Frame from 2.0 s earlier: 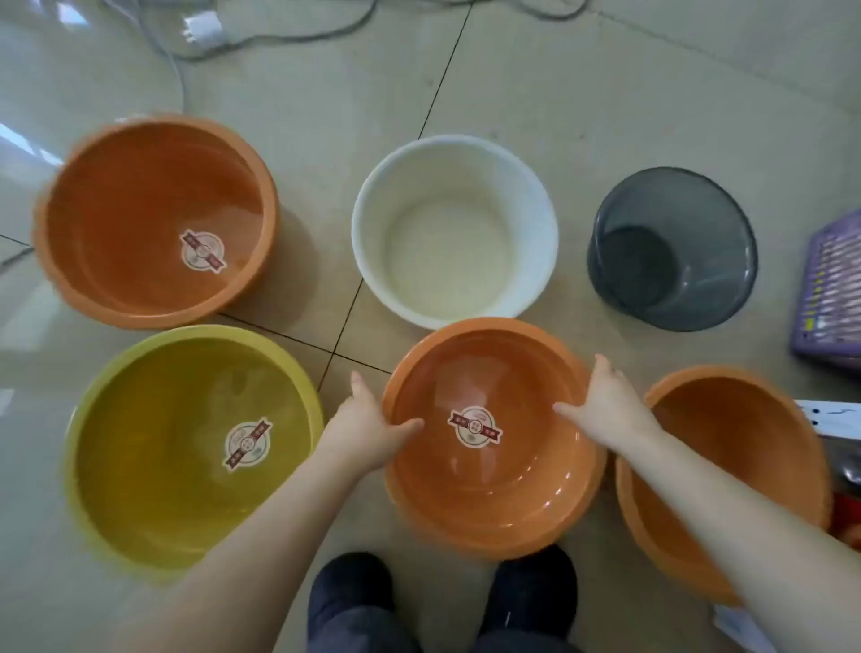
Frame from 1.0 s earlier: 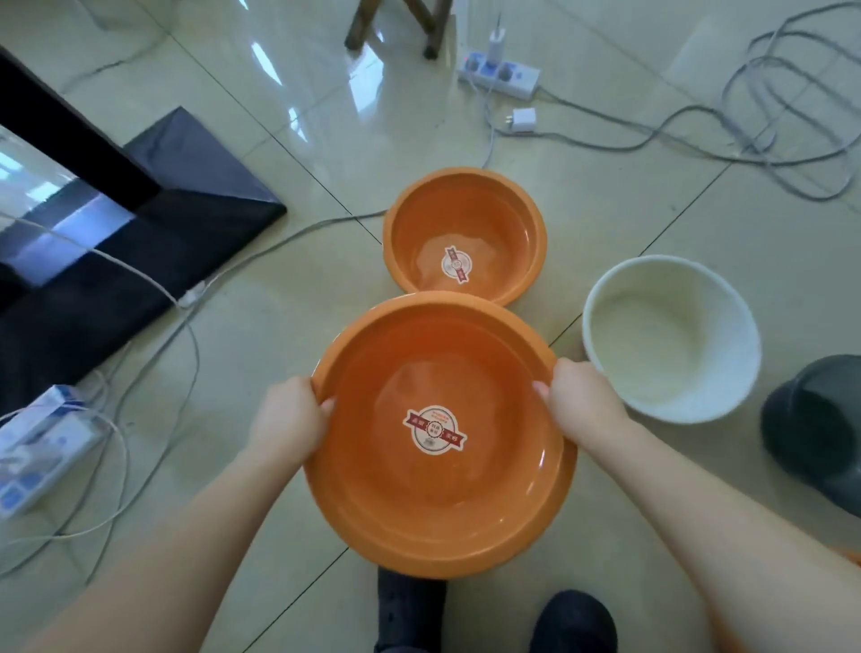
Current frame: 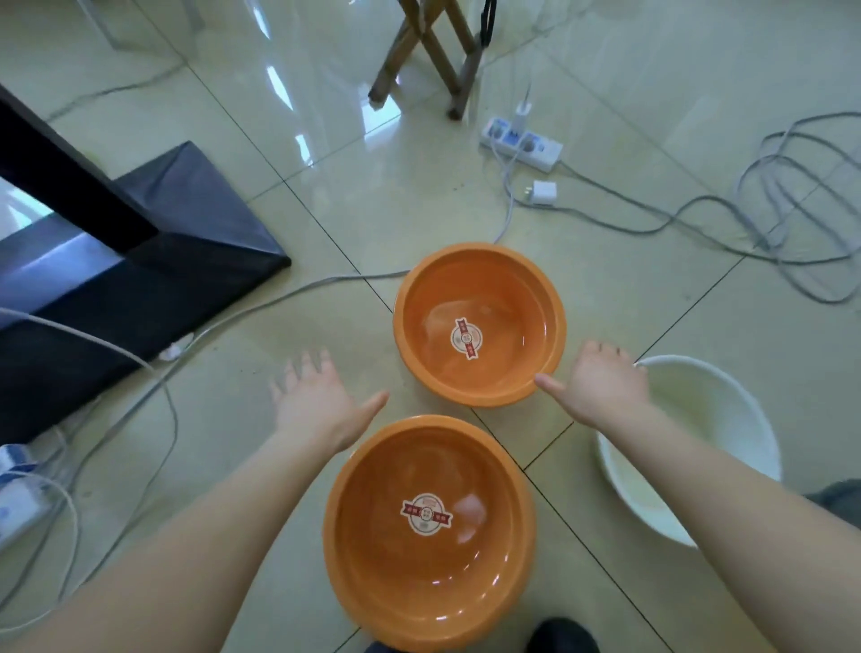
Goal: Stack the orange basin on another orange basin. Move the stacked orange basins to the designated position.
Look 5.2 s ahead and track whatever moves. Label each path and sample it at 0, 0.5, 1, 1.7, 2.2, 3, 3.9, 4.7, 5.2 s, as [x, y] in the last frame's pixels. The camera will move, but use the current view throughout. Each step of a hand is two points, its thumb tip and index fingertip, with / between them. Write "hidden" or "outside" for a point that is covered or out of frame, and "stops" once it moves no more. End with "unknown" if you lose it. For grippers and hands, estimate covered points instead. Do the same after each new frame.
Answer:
orange plastic basin: [479, 324] [480, 330] [471, 439] [422, 551] [588, 652] outside outside hidden hidden
orange plastic basin: outside outside outside outside outside outside outside [617, 650] [612, 651]
left hand: [387, 385]/[317, 341] [413, 330]/[393, 322] [335, 435]/[310, 426] [331, 544]/[316, 543] [482, 578]/[467, 575] outside/[719, 595] outside [527, 590]/[507, 580] [526, 581]/[523, 561]
right hand: [536, 370]/[590, 353] [544, 335]/[563, 338] [595, 433]/[615, 441] [512, 528]/[528, 526] outside outside outside outside outside

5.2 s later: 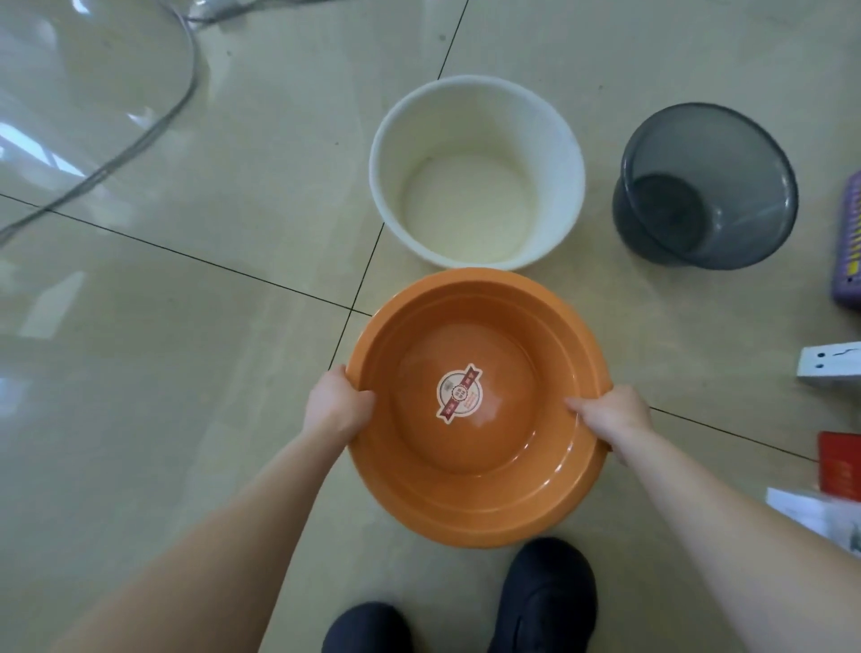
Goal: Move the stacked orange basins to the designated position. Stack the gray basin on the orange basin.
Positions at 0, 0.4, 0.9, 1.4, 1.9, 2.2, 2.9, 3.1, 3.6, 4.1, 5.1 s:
orange plastic basin: [478, 407] [542, 288] [524, 65] [486, 177] [492, 153] [492, 153] [492, 153] [492, 153] [492, 153] [487, 162] [754, 145]
translucent gray basin: [706, 186] [706, 186] [706, 186] [706, 186] [706, 186] [706, 186] [759, 33] outside [493, 160] [485, 168] [736, 153]
left hand: [364, 399]/[362, 384] [305, 274]/[307, 259] [356, 54]/[356, 63] [392, 182]/[385, 188] [526, 48]/[445, 34] [718, 89]/[631, 70] outside/[631, 4] outside [395, 165]/[385, 174] [426, 161]/[359, 159] [644, 85]/[585, 89]
right hand: [564, 400]/[587, 406] [708, 221]/[736, 241] [651, 41]/[669, 64] [562, 169]/[583, 183] [704, 118]/[741, 129] [806, 198]/[823, 253] [850, 86]/outside [741, 8]/[743, 52] [593, 145]/[598, 156] [551, 162]/[598, 186] [858, 188]/[854, 226]

